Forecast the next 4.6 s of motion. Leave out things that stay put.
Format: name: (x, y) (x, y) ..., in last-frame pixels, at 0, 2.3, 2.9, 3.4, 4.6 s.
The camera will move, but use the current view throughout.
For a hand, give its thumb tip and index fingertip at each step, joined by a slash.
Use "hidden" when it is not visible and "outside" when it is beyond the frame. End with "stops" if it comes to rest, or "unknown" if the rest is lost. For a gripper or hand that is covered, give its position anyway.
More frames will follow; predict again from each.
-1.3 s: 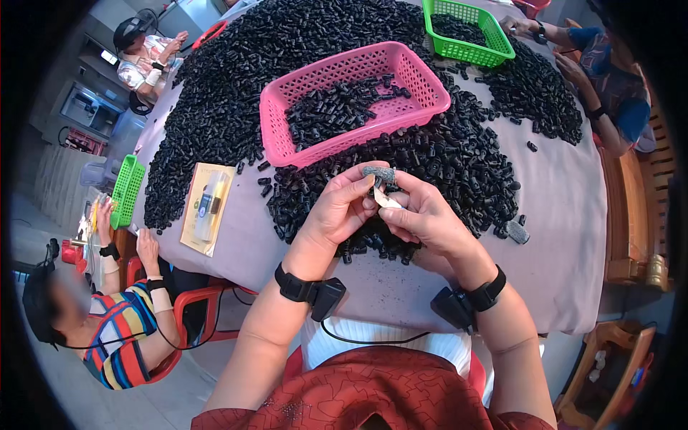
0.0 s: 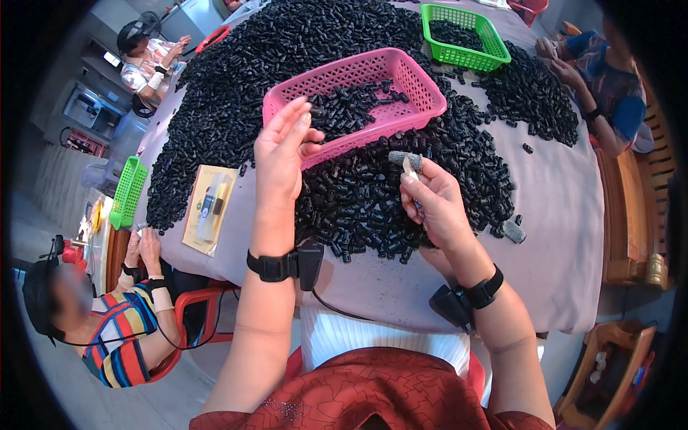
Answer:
small trimming knife: (410, 172) (385, 196) (403, 177) (396, 183) (388, 191)
left hand: (307, 118)/(309, 104) (364, 178)/(376, 164) (356, 170)/(369, 163) (355, 168)/(371, 161) (366, 180)/(380, 163)
right hand: (404, 176)/(398, 166) (384, 207)/(372, 179) (398, 182)/(392, 172) (392, 190)/(385, 177) (384, 198)/(373, 185)

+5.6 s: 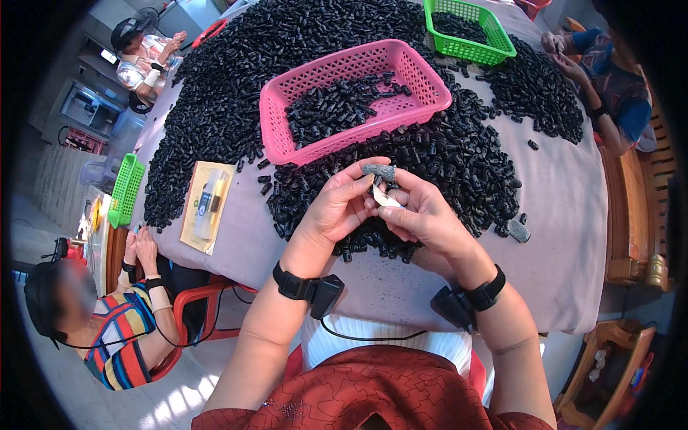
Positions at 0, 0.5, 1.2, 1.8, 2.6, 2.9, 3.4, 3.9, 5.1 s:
small trimming knife: (385, 199) (399, 183) (413, 169) (407, 176) (387, 195) (385, 197) (384, 195) (386, 196) (405, 175)
left hand: (369, 175)/(385, 158) (362, 169)/(374, 154) (377, 198)/(384, 186) (369, 171)/(374, 165) (364, 173)/(373, 160) (367, 177)/(378, 160) (366, 175)/(379, 162) (365, 175)/(378, 160) (355, 164)/(365, 151)
right hand: (383, 209)/(372, 179) (395, 187)/(386, 178) (408, 173)/(401, 165) (401, 181)/(396, 175) (385, 203)/(375, 175) (384, 206)/(372, 173) (384, 204)/(372, 176) (385, 208)/(372, 178) (398, 183)/(387, 169)

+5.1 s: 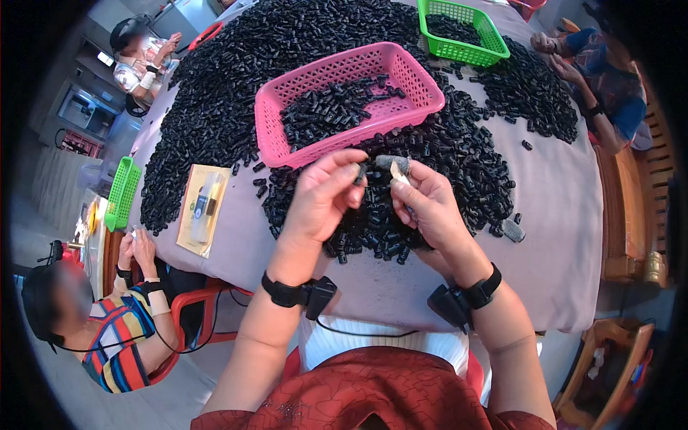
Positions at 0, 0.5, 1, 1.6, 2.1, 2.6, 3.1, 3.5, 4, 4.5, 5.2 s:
small trimming knife: (400, 176) (409, 170) (404, 173) (394, 187) (384, 200) (385, 199) (387, 198) (386, 200) (386, 196) (403, 178) (398, 182)
small black plastic part: hidden hidden (373, 172) (372, 180) (371, 183) (373, 185) (373, 187) (376, 187) (375, 186) (360, 184) (368, 179)
left hand: (350, 166)/(360, 154) (363, 205)/(370, 187) (374, 183)/(375, 174) (361, 172)/(372, 166) (361, 172)/(373, 154) (364, 174)/(378, 159) (365, 176)/(379, 161) (369, 174)/(381, 161) (366, 174)/(383, 162) (352, 167)/(365, 165) (359, 171)/(366, 166)
right hand: (393, 185)/(382, 170) (403, 173)/(398, 172) (396, 181)/(391, 167) (388, 194)/(382, 166) (380, 208)/(372, 176) (381, 208)/(374, 181) (384, 205)/(375, 182) (381, 210)/(373, 183) (384, 203)/(374, 180) (399, 182)/(393, 173) (394, 188)/(387, 175)

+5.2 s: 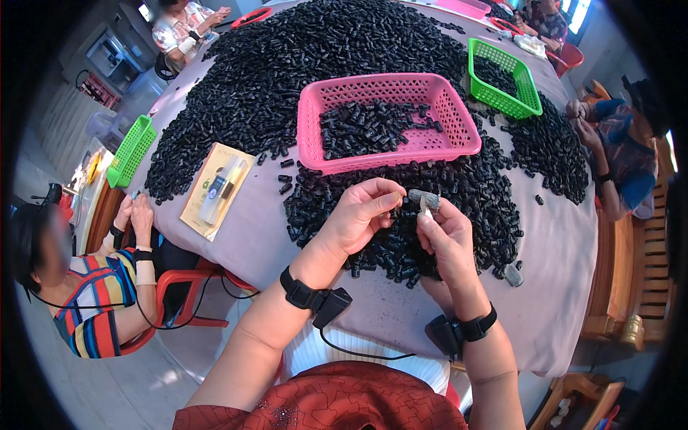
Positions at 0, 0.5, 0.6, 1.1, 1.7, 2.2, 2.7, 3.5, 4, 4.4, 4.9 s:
small black plastic part: (399, 202) (408, 210) (408, 213) (411, 213) (406, 210) (397, 201) (384, 169) hidden hidden hidden hidden
small black plastic part: hidden hidden hidden hidden hidden hidden hidden hidden (401, 192) (412, 209) (416, 212)
left hand: (393, 193)/(399, 190) (403, 204)/(404, 196) (405, 207)/(405, 198) (407, 215)/(409, 202) (402, 216)/(408, 197) (391, 198)/(402, 185) (374, 165)/(382, 150) (366, 218)/(368, 210) (397, 189)/(404, 182) (405, 203)/(408, 195) (408, 210)/(410, 204)
right hand: (422, 216)/(417, 202) (413, 225)/(411, 201) (411, 226)/(411, 200) (411, 225)/(412, 202) (413, 223)/(412, 202) (420, 216)/(415, 199) stops

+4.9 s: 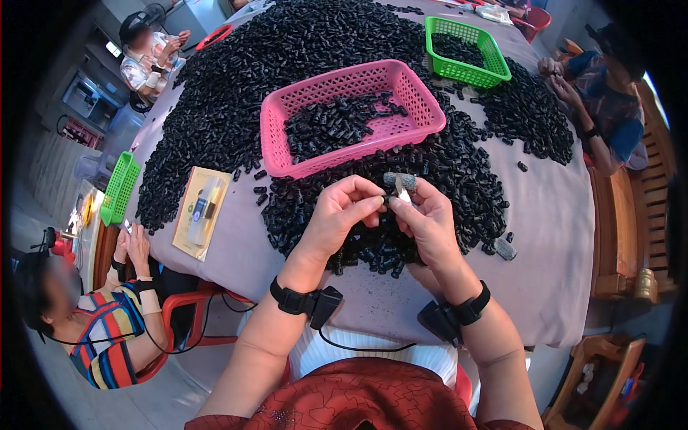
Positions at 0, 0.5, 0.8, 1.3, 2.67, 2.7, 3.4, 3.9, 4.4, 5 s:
small trimming knife: (403, 195) (403, 193) (391, 198) (388, 206) stops
small black plastic part: (386, 201) (384, 193) (380, 200) (365, 187) (370, 199) stops
left hand: (377, 200)/(378, 193) (377, 198)/(385, 190) (378, 199)/(384, 195) (357, 182)/(365, 183) (365, 186)/(373, 193) stops
right hand: (393, 201)/(391, 185) (395, 200)/(390, 184) (388, 206)/(382, 192) (384, 213)/(380, 192) (381, 218)/(376, 190) (381, 218)/(375, 190) (380, 218)/(374, 192) (381, 218)/(373, 191) (381, 219)/(373, 191) (383, 213)/(375, 192)

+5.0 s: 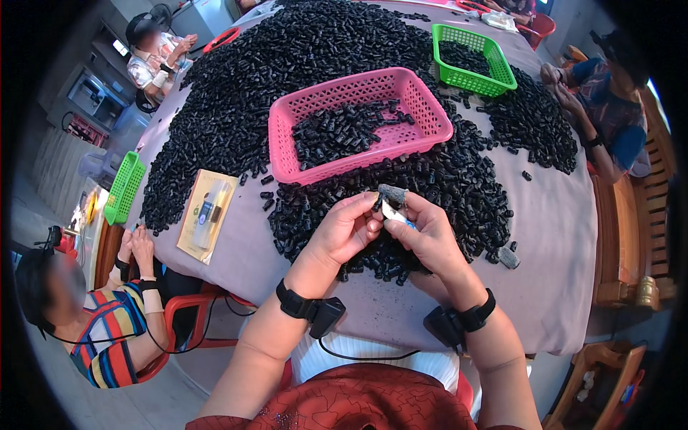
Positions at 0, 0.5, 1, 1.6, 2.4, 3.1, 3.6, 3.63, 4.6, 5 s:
small trimming knife: (393, 214) (393, 212) (401, 210) (398, 211) (406, 199) (405, 202) (397, 210) (396, 210) (387, 220) (397, 212)
left hand: (371, 195)/(380, 200) (376, 197)/(382, 201) (375, 198)/(382, 201) (371, 196)/(381, 202) (361, 214)/(365, 203) (378, 194)/(385, 190) (370, 189)/(378, 183) (369, 188)/(377, 181) (374, 190)/(381, 180) (375, 194)/(384, 184)
right hand: (391, 221)/(383, 200) (390, 225)/(384, 202) (394, 222)/(387, 199) (391, 220)/(386, 198) (400, 205)/(396, 195) (399, 209)/(394, 196) (392, 223)/(387, 206) (391, 224)/(386, 207) (384, 231)/(379, 202) (391, 222)/(385, 196)

